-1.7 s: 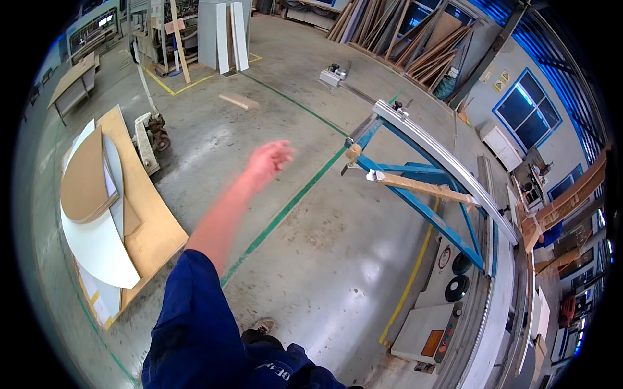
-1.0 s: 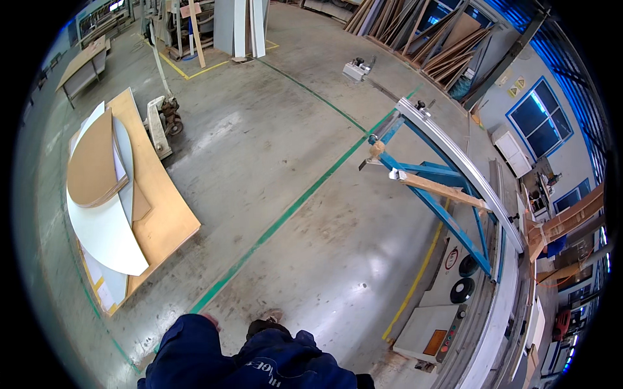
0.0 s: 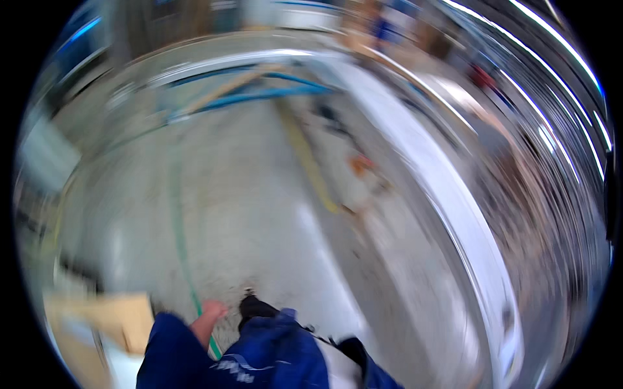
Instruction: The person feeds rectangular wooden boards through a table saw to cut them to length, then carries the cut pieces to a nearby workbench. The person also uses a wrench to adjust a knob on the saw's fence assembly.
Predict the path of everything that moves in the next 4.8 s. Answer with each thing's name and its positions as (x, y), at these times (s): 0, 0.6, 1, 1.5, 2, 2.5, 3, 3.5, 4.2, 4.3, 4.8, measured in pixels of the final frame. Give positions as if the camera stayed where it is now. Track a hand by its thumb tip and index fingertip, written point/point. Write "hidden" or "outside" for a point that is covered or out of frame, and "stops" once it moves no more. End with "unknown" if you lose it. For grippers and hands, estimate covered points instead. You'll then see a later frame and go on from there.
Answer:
left hand: (224, 305)/(224, 308) (529, 345)/(525, 345) (539, 338)/(538, 340) (540, 355)/(538, 356) (519, 322)/(518, 320) (480, 301)/(475, 303) (480, 303)/(476, 304) (480, 303)/(475, 304) (480, 303)/(475, 304) (480, 303)/(475, 304) (486, 304)/(483, 303)
right hand: (358, 342)/(355, 345) outside/(378, 388) outside outside outside outside (490, 387)/outside (492, 386)/outside (492, 385)/outside (492, 385)/outside (485, 388)/outside

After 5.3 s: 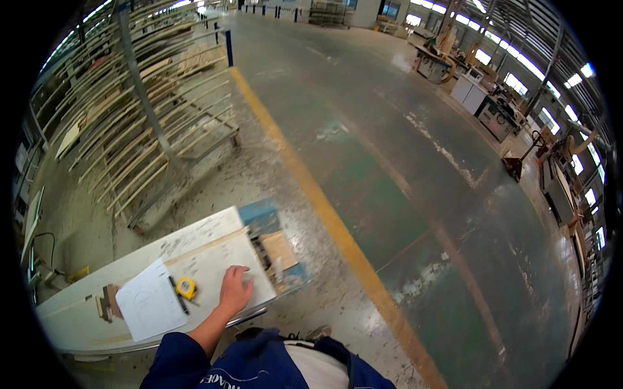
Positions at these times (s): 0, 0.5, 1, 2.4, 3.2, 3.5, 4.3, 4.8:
left hand: (249, 282)/(247, 270) (257, 260)/(240, 249) (249, 230)/(232, 230) (137, 207)/(135, 214) (77, 270)/(79, 270) (55, 253)/(57, 254) (41, 247)/(43, 248) (37, 255)/(38, 256)
right hand: (359, 335)/(367, 330) (394, 280)/(395, 278) (377, 206)/(377, 209) (181, 176)/(188, 177) (85, 231)/(88, 232) (75, 227)/(77, 229) (42, 228)/(37, 228) (45, 225)/(40, 227)

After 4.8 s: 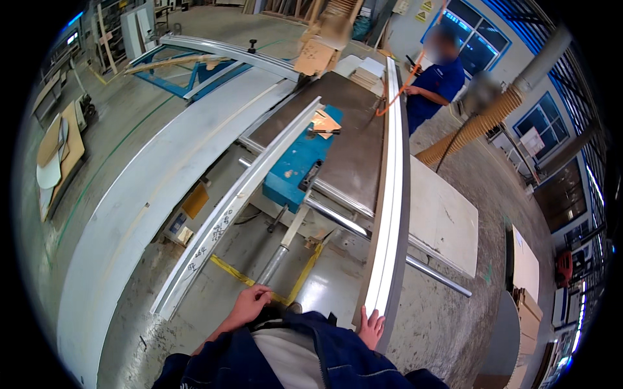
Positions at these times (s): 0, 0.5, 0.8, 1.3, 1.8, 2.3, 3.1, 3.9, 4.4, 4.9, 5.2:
blue saw fence assembly with aluminium rail: (288, 165) (288, 165) (288, 165) (291, 160) (295, 144) (303, 152) (291, 152) (285, 146) (286, 145) stops
left hand: (267, 294)/(269, 291) (268, 255)/(265, 251) (277, 230)/(265, 228) (288, 228)/(291, 239) (213, 237)/(199, 239) (213, 239)/(202, 250) (206, 230)/(192, 243) (207, 222)/(192, 235) (208, 222)/(197, 232) stops
right hand: (349, 329)/(364, 306) (329, 203)/(343, 193) (314, 170)/(325, 170) (315, 178)/(327, 170) (316, 179)/(329, 170) (314, 179)/(333, 177) (309, 172)/(324, 169) (308, 170)/(321, 165) stops

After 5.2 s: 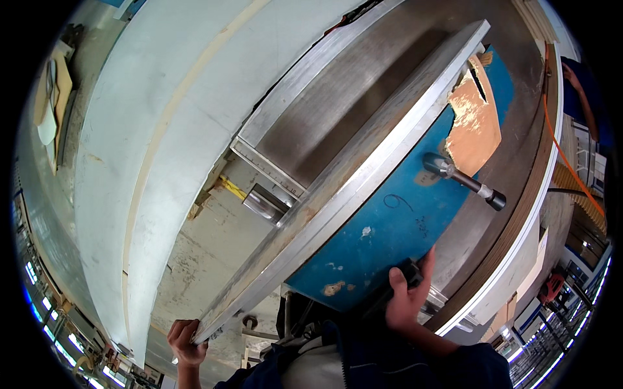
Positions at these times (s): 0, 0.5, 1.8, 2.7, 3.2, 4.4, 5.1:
left hand: (212, 338)/(197, 321) (324, 316)/(311, 295) (313, 296)/(308, 291) (308, 295)/(311, 295) (226, 336)/(197, 328) (206, 336)/(200, 318) (207, 337)/(200, 318)
right hand: (396, 272)/(428, 239) (456, 182)/(465, 178) (453, 183)/(467, 186) stops

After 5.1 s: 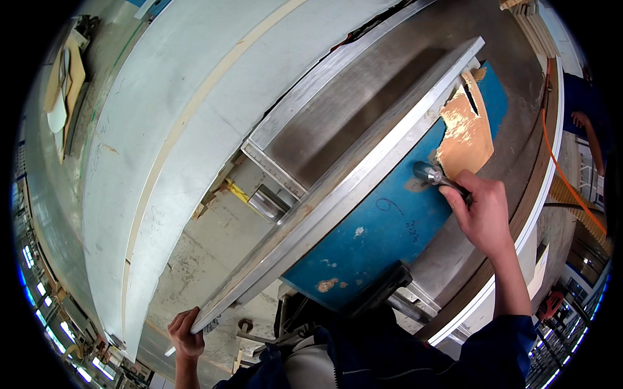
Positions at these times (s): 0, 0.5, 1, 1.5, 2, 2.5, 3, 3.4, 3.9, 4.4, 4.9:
left hand: (202, 328)/(196, 309) (202, 326)/(196, 308) (201, 328)/(196, 309) (201, 328)/(196, 309) (290, 323)/(286, 311) (310, 298)/(306, 292) (309, 295)/(305, 291) (308, 296)/(305, 294) (308, 297)/(304, 293) (309, 295)/(305, 291) (310, 293)/(308, 288)

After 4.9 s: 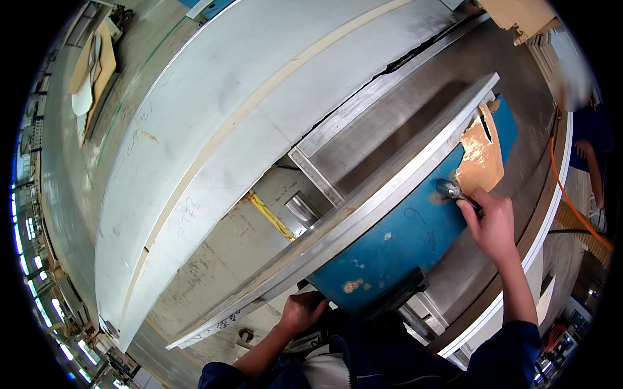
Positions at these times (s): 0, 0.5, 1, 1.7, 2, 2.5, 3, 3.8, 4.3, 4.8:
blue saw fence assembly with aluminium rail: (389, 212) (392, 213) (368, 207) (374, 179) stops
long white-faced wooden strip: (545, 224) (545, 224) (545, 224) (545, 224) (545, 224) (462, 260) (417, 301) (359, 341) (365, 326) (360, 370)
left hand: (329, 300)/(327, 296) (332, 301)/(327, 295) (319, 293)/(312, 282) (284, 370)/(286, 364) (350, 385)/(350, 368) (377, 377)/(364, 357) (313, 386)/(310, 370) outside/(263, 387) (275, 388)/(265, 384) outside
right hand: (461, 203)/(473, 206) (463, 204)/(475, 207) (444, 247)/(470, 222) (371, 385)/(392, 386) outside outside outside (305, 388)/(307, 381) (315, 386)/(318, 379) (306, 381)/(302, 371)

